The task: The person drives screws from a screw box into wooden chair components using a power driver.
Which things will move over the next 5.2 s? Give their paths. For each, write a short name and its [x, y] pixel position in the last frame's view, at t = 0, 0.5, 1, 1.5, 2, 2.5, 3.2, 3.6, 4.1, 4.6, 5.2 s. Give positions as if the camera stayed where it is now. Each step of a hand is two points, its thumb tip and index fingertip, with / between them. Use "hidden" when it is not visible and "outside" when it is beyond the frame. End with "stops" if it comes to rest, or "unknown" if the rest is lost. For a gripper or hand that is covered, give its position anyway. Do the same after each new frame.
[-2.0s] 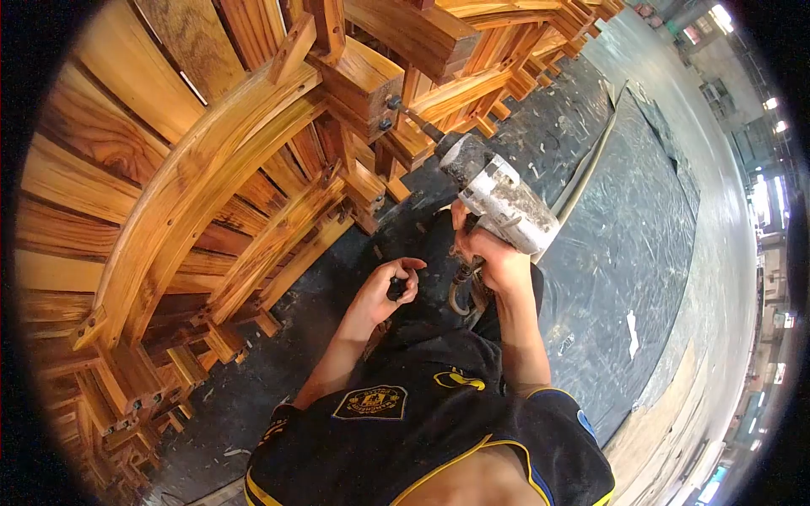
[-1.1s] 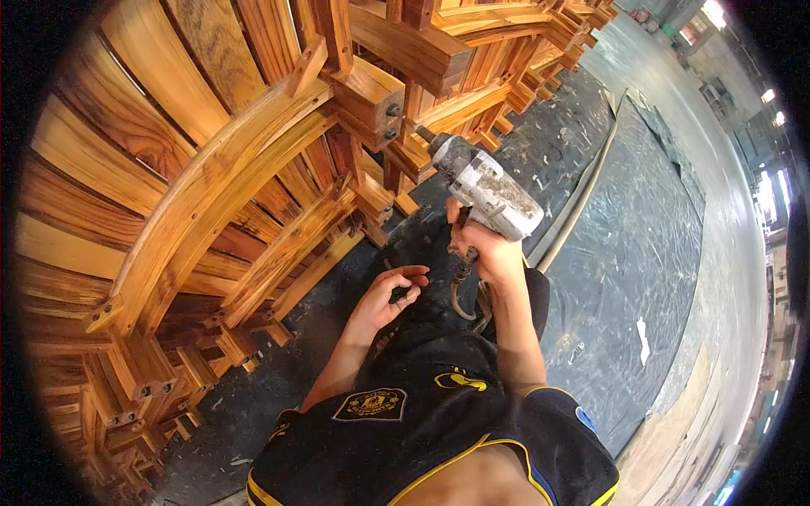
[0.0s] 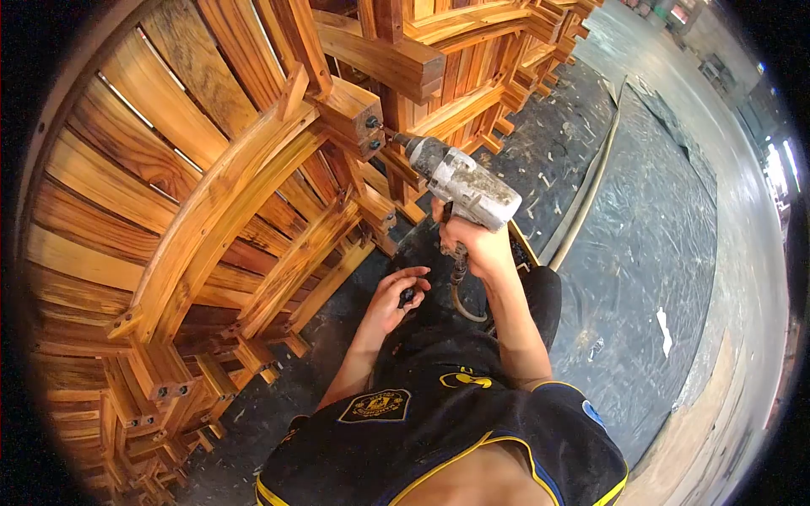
silver pneumatic power driver: [463, 185] [463, 184] [468, 185] [530, 237] [585, 230] [537, 271] [491, 301] [504, 295] [493, 295] [487, 296] [502, 283]
handful of black screws: [406, 297] [404, 297] [388, 299] [372, 327] [329, 341] [377, 280] [447, 254] [457, 250] [417, 248] [428, 247] [432, 231]
left hand: [412, 277]/[426, 273] [409, 277]/[420, 279] [387, 285]/[393, 276] [362, 313]/[370, 308] [324, 325]/[330, 322] [383, 258]/[387, 268] [457, 228]/[459, 241] [462, 227]/[477, 236] [422, 226]/[430, 235] [438, 216]/[442, 233] [443, 194]/[449, 211]
right hand: [447, 231]/[442, 205] [446, 230]/[441, 206] [448, 232]/[445, 206] [495, 274]/[502, 237] [538, 252]/[552, 230] [511, 288]/[522, 261] [470, 325]/[476, 301] [478, 317]/[485, 293] [472, 319]/[475, 299] [468, 322]/[472, 303] [475, 309]/[479, 288]

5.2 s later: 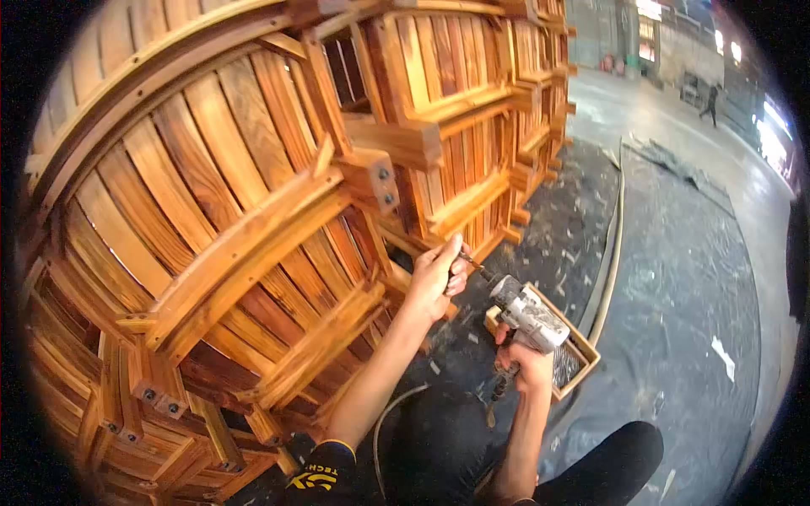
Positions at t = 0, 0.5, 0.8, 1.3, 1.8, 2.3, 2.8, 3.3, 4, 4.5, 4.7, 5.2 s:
silver pneumatic power driver: [530, 318] [511, 124] [494, 22] outside outside outside outside outside outside outside outside [479, 23]
handful of black screws: [451, 275] [398, 109] [380, 45] [354, 37] [354, 37] [351, 37] hidden hidden [385, 428] stops
black-capped screw: hidden [409, 82] [388, 9] outside outside outside outside stops
left hand: [455, 235]/[464, 253] [385, 61]/[408, 77] [363, 9]/outside outside outside outside [286, 60]/[283, 52] [291, 84]/[294, 78] [385, 413]/[396, 410] [381, 409]/[391, 399] [384, 420]/[398, 409] [382, 415]/[393, 402]
right hand: [507, 353]/[507, 329] [499, 180]/[486, 138] [490, 82]/[472, 47] [469, 45]/[451, 21] [465, 43]/[450, 20] [461, 38]/[448, 21] [470, 30]/[452, 14] [470, 24]/[456, 14] [461, 22]/[446, 12] [458, 21]/[441, 14] [458, 23]/[443, 16] [471, 82]/[455, 48]

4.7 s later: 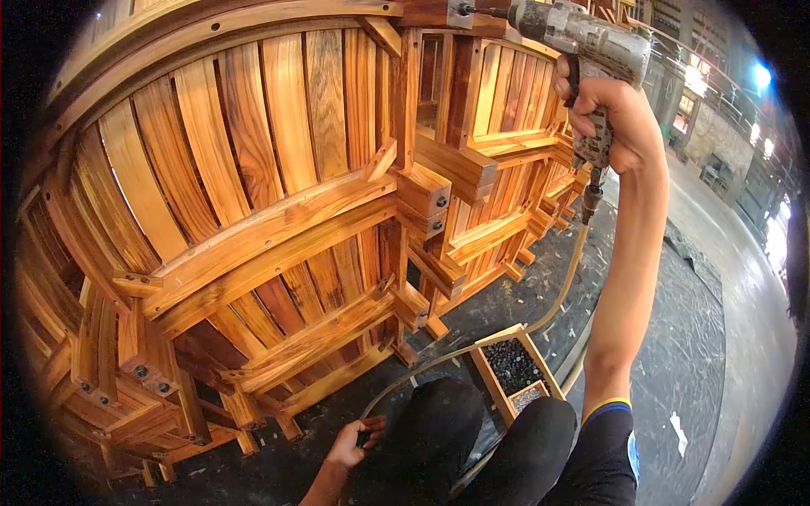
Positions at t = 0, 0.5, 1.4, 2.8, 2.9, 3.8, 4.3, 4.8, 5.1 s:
silver pneumatic power driver: [587, 42] [605, 118] [661, 238] [704, 204] [696, 202] [699, 206] [693, 197] [691, 209] [691, 211]
handful of black screws: [363, 438] [362, 434] [380, 441] [542, 232] [573, 179] [611, 137] [622, 151] [534, 266] [481, 320]
left hand: [367, 426]/[380, 418] [367, 423]/[379, 412] [389, 418]/[394, 409] [558, 207]/[561, 207] [592, 156]/[594, 162] [640, 98]/[637, 112] [640, 113]/[642, 129] [389, 446]/[386, 435] [355, 454]/[363, 454]
right hand: [583, 103]/[571, 90] [579, 169]/[575, 129] [668, 216]/[667, 204] [683, 242]/[684, 230] [675, 239]/[677, 218] [678, 241]/[682, 219] [671, 224]/[676, 203] [666, 219]/[666, 212] [664, 221]/[664, 210]

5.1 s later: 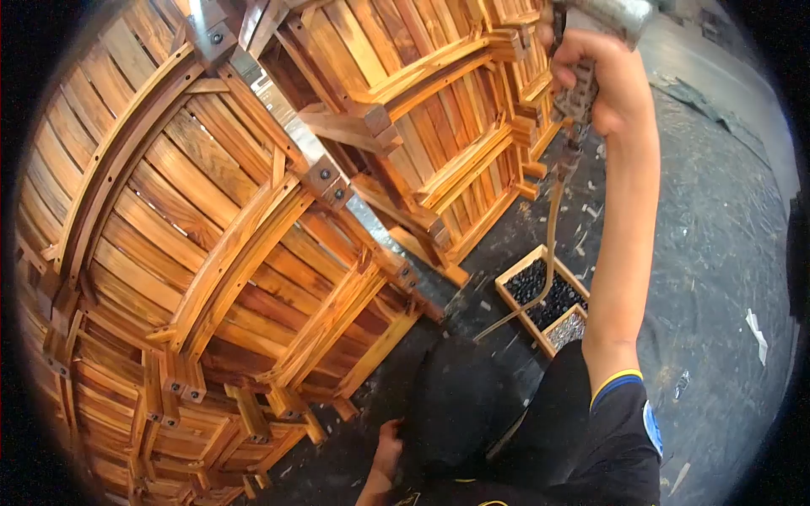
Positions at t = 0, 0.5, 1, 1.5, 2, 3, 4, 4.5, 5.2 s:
silver pneumatic power driver: [597, 15] outside outside [558, 5] [565, 4] [513, 17] [474, 6] [351, 2] outside
handful of black screws: [411, 270] [406, 337] [448, 263] [454, 271] [450, 267] [390, 58] [343, 49] [270, 47] [233, 11]
black-capped screw: hidden hidden hidden hidden hidden hidden [352, 18] [269, 24] [207, 2]
left hand: [395, 422]/[403, 421] [402, 316]/[416, 312] [446, 238]/[456, 239] [453, 252]/[463, 252] [455, 249]/[458, 250] [362, 28]/[389, 28] [331, 8]/[358, 12] [251, 20]/[274, 18] [211, 3]/outside
right hand: [561, 54]/[552, 39] [565, 53]/[553, 37] [551, 57]/[537, 33] [542, 65]/[523, 42] [547, 62]/[529, 41] [518, 80]/[496, 49] [489, 81]/[459, 46] [371, 71]/[347, 34] outside

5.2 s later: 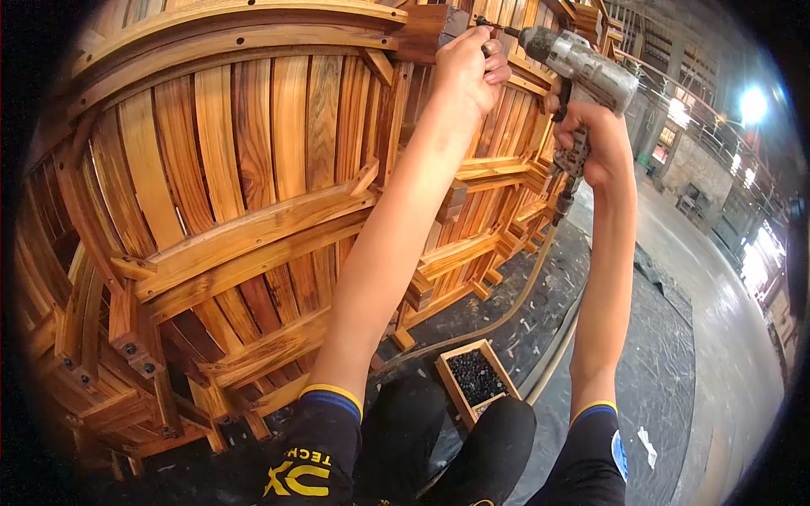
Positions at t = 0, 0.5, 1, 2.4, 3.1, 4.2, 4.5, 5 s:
silver pneumatic power driver: [580, 70] [567, 59] [565, 62] [548, 55] [552, 55] [544, 48] [546, 47] [551, 58]
handful of black screws: [486, 52] hidden hidden hidden hidden hidden hidden [405, 357]
black-capped screw: [481, 22] [469, 23] [468, 25] [456, 24] [461, 26] [453, 24] [452, 24] hidden
left hand: [482, 26]/[491, 31] [476, 33]/[474, 35] [472, 38]/[475, 37] outside/[398, 1] outside outside outside [420, 326]/[430, 334]
right hand: [566, 119]/[561, 102] [556, 106]/[548, 94] [553, 108]/[542, 90] [543, 102]/[532, 85] [543, 102]/[530, 83] [536, 95]/[525, 78] [537, 94]/[532, 87] [537, 96]/[525, 81]

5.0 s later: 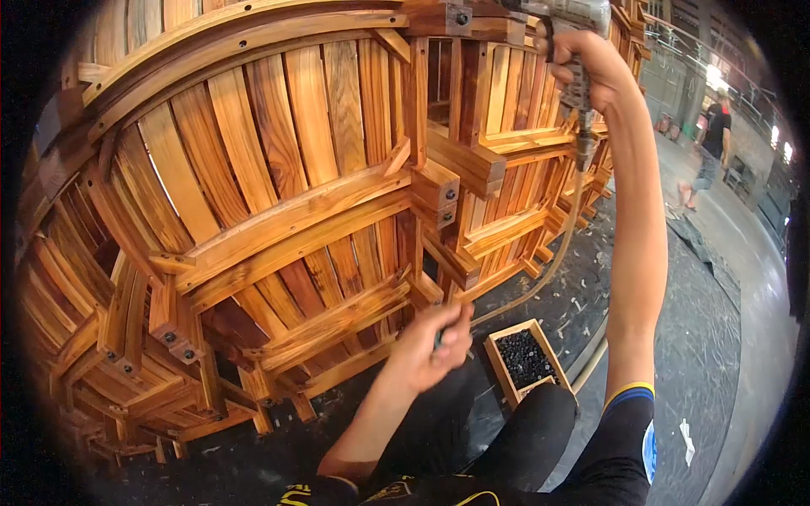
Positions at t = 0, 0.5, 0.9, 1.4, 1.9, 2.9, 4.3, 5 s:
silver pneumatic power driver: [567, 15] [597, 116] [534, 199] [435, 311] [353, 366] [288, 406] [330, 411] [339, 402]
handful of black screws: [439, 339] [368, 419] [346, 415] hidden hidden [239, 428] [304, 384] [247, 351]
left hand: [456, 307]/[466, 315] [366, 392]/[387, 398] [349, 392]/[358, 394] [290, 389]/[302, 397] [201, 357]/[223, 373] [210, 394]/[231, 394] [291, 367]/[300, 367] [232, 315]/[252, 325]
right hand: [560, 56]/[545, 42] [592, 176]/[580, 158] [588, 220]/[576, 180] [442, 354]/[429, 319] [367, 410]/[332, 384] [282, 434]/[271, 422] [323, 438]/[315, 421] [332, 434]/[324, 417]

